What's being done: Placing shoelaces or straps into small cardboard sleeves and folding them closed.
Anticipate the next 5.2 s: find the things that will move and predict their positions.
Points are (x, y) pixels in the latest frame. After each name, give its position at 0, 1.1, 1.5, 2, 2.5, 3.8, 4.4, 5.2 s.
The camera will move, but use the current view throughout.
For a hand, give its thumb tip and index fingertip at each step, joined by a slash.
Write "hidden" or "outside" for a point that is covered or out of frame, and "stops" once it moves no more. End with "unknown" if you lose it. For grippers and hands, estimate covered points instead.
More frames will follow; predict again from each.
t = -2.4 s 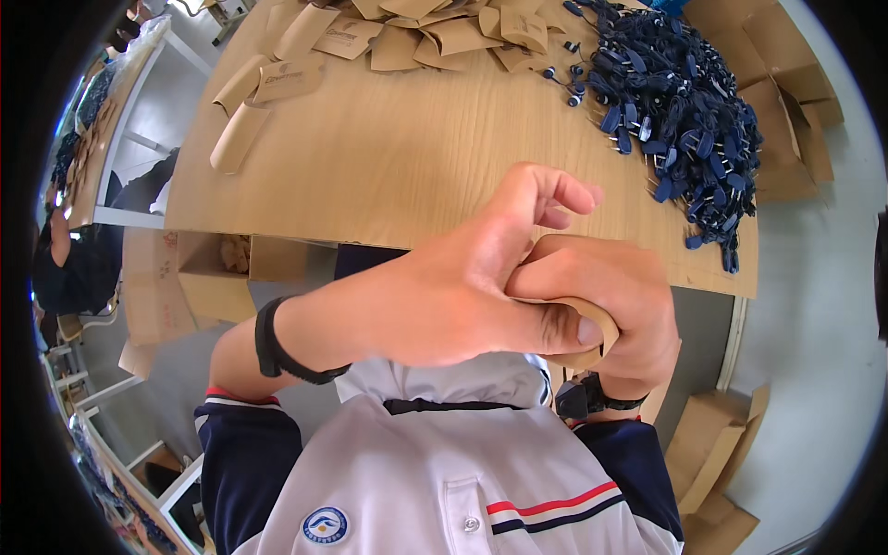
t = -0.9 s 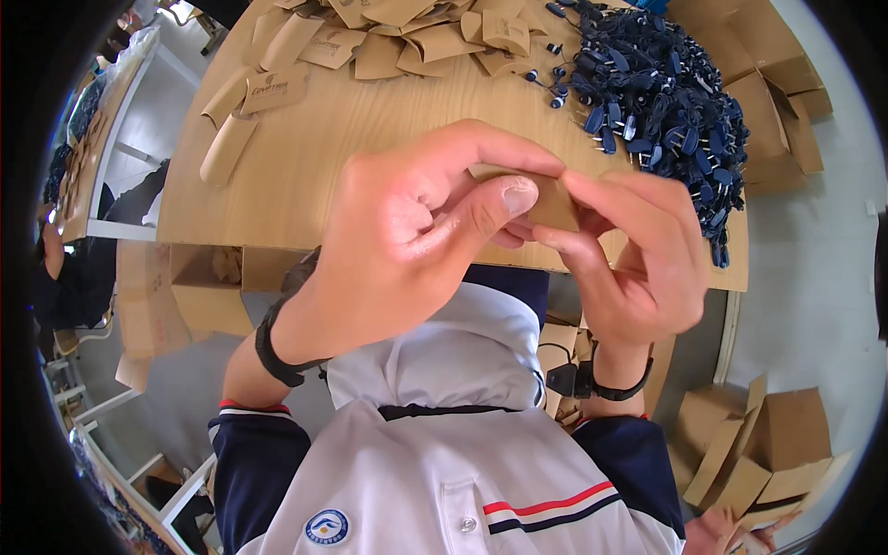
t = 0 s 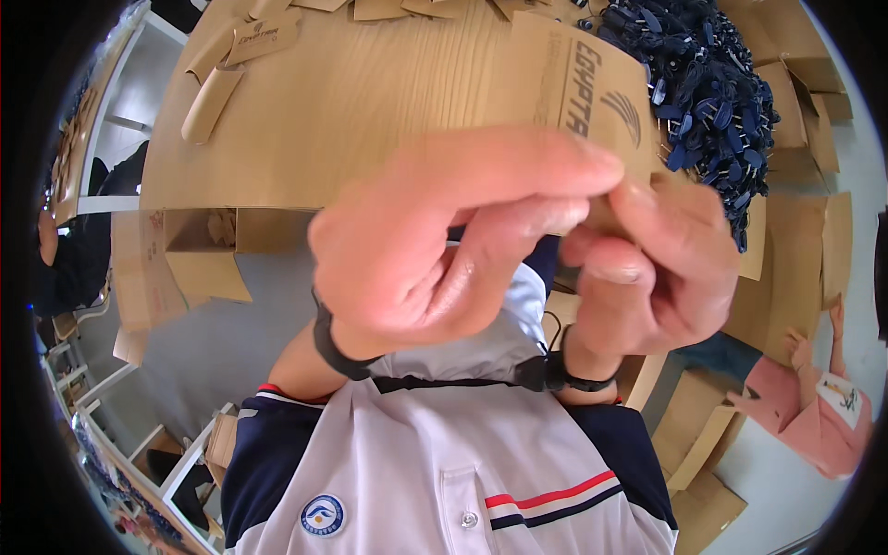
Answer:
brown cardboard sleeve: (576, 104) (560, 328) (566, 327) (662, 301) hidden hidden hidden hidden
brown cardboard sleeve: (211, 104) (211, 104) (211, 104) (211, 104) (211, 104) (471, 162) (355, 96) (355, 96)
navy coiled earphone cord: hidden hidden hidden hidden hidden hidden (646, 73) (610, 181)
left hand: (547, 223)/(561, 172) (502, 378)/(591, 275) (572, 332)/(551, 311) (471, 266)/(500, 169) (215, 142)/(212, 111) (461, 219)/(461, 180) (274, 156)/(275, 112) (571, 185)/(583, 180)
right hand: (591, 260)/(612, 193) (546, 397)/(518, 339) (554, 413)/(492, 296) (668, 357)/(639, 240) (661, 337)/(687, 335) (477, 248)/(490, 208) (656, 80)/(628, 53) (787, 158)/(754, 95)

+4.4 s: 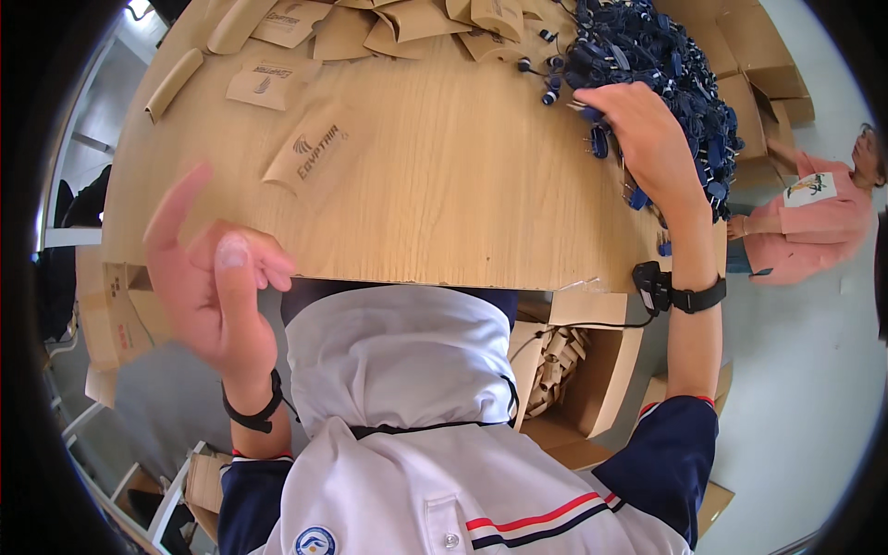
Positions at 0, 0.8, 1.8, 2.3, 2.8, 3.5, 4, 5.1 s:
brown cardboard sleeve: (311, 150) (311, 150) (311, 150) (322, 178) (454, 303) (393, 303) (394, 277) (470, 142)
navy coiled earphone cord: (610, 111) (584, 284) (565, 247) (724, 177) (726, 396) (435, 290) (411, 264) hidden
left hand: (231, 235)/(228, 182) (543, 279)/(554, 271) (511, 298)/(497, 248) (301, 208)/(303, 163) (520, 334)/(523, 262) (478, 335)/(495, 226) (464, 302)/(471, 257) (431, 280)/(465, 165)
right hand: (621, 118)/(593, 91) (766, 263)/(740, 183) (621, 292)/(598, 194) (781, 190)/(811, 68) unknown

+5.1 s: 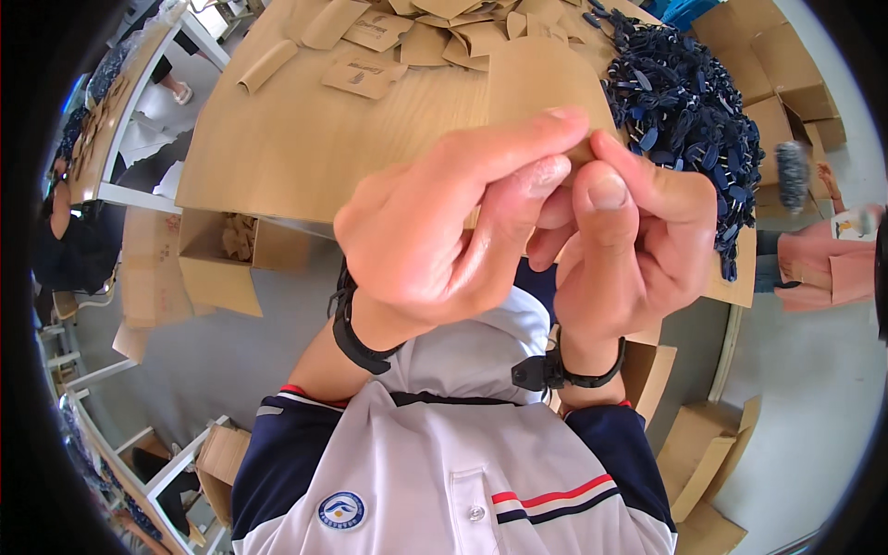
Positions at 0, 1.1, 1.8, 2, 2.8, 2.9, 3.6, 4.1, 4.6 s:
brown cardboard sleeve: (544, 94) (597, 240) (617, 170) (630, 231) (626, 198) (599, 215) (552, 355) (627, 354) hidden
left hand: (520, 163)/(539, 112) (560, 228)/(550, 139) (562, 233)/(574, 234) (558, 250)/(580, 234) (583, 182)/(601, 163) (568, 188)/(588, 163) (554, 345)/(579, 331) (566, 361)/(594, 334) (519, 361)/(566, 267)
right hand: (600, 179)/(607, 153) (492, 251)/(518, 195) (573, 216)/(573, 151) (606, 227)/(608, 170) (590, 208)/(608, 197) (585, 201)/(595, 191) (526, 380)/(515, 345) (628, 385)/(543, 310) (662, 372)/(696, 367)

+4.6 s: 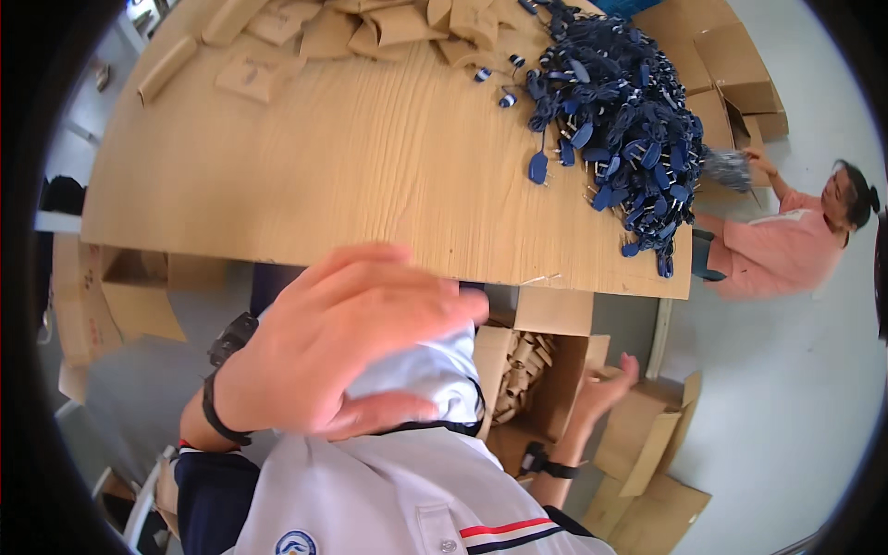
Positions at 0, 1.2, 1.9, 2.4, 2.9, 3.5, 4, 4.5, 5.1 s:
brown cardboard sleeve: (258, 72) (258, 72) (258, 72) (258, 72) (235, 126) (402, 234) (361, 245) (376, 241) (357, 182)
navy coiled earphone cord: hidden (658, 66) (571, 97) (599, 53) (642, 24) (642, 208) (365, 220) (401, 225) hidden
left hand: (438, 413)/(482, 314) (650, 110)/(629, 49) (632, 32)/(590, 75) (377, 76)/(364, 58) (228, 142)/(233, 111) (483, 289)/(490, 213) (434, 267)/(452, 219) (423, 270)/(436, 224) (378, 176)/(439, 180)
right hand: (600, 370)/(636, 362) (806, 97)/(767, 51) (597, 91)/(602, 28) (650, 66)/(656, 35) (646, 30)/outside (758, 263)/(801, 111) (407, 254)/(373, 201) (420, 242)/(406, 194) (453, 262)/(481, 178)

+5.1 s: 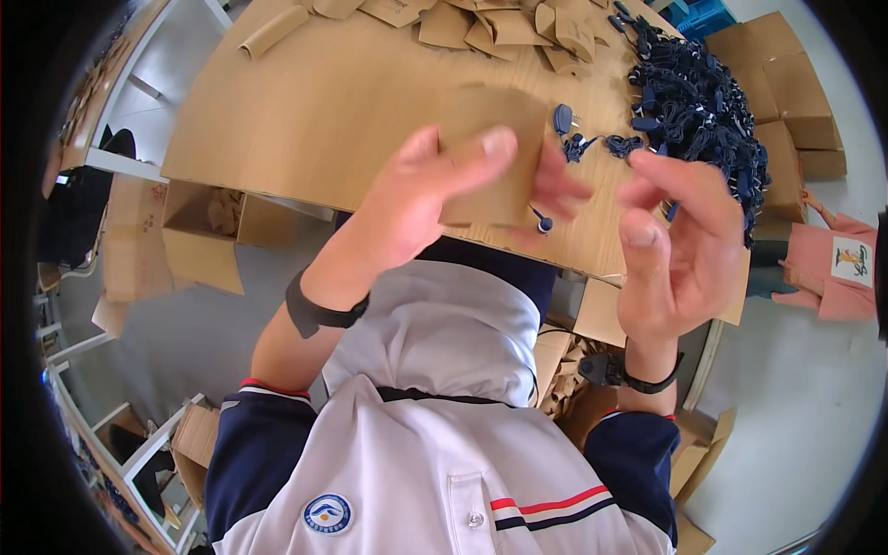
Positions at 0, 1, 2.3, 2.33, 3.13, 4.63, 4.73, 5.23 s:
brown cardboard sleeve: (491, 155) (586, 90) (588, 307) (587, 300) (566, 272) (552, 360) (535, 387) (597, 384)
left hand: (517, 152)/(555, 168) (565, 155)/(598, 128) (617, 323)/(619, 205) (615, 332)/(615, 213) (522, 294)/(598, 238) (552, 345)/(567, 321) (536, 374)/(571, 348) (539, 383)/(616, 368)
right hand: (569, 234)/(601, 169) (665, 197)/(639, 152) (516, 301)/(529, 255) (518, 303)/(528, 258) (601, 254)/(584, 224) (520, 372)/(518, 347) (512, 414)/(508, 387) (644, 401)/(530, 374)

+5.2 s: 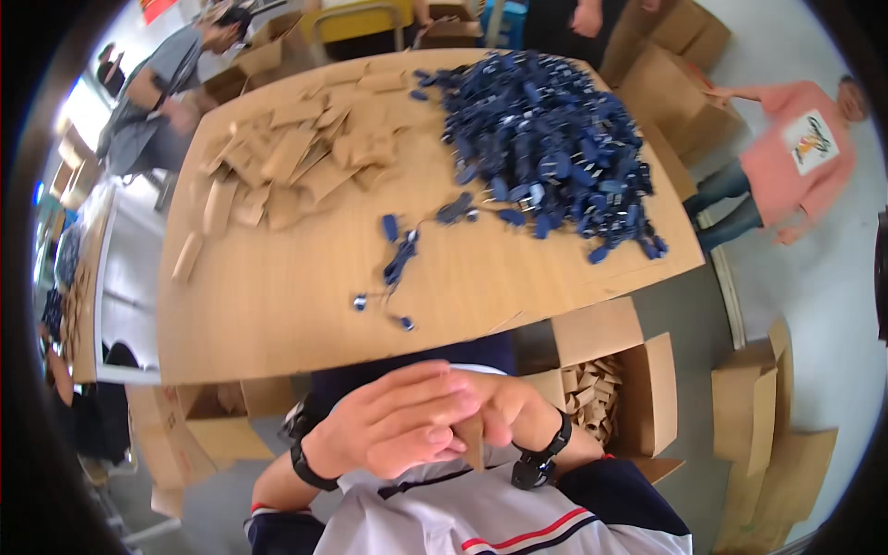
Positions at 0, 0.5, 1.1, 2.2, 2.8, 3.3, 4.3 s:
brown cardboard sleeve: (187, 257) (187, 257) (187, 257) (187, 257) (185, 260) (254, 320) (319, 354)
navy coiled earphone cord: (401, 257) (401, 257) (380, 338) (359, 321) (376, 253) (389, 156) (304, 343)
left hand: (461, 447)/(458, 421) (420, 339)/(394, 284) (349, 336)/(359, 325) (339, 343)/(332, 320) (203, 274)/(190, 248) (268, 330)/(269, 291) (351, 363)/(367, 331)
right hand: (522, 433)/(427, 446) (654, 360)/(678, 344) (398, 358)/(368, 308) (359, 335)/(353, 295) (336, 274)/(332, 204) (298, 216)/(285, 85) (305, 369)/(298, 332)

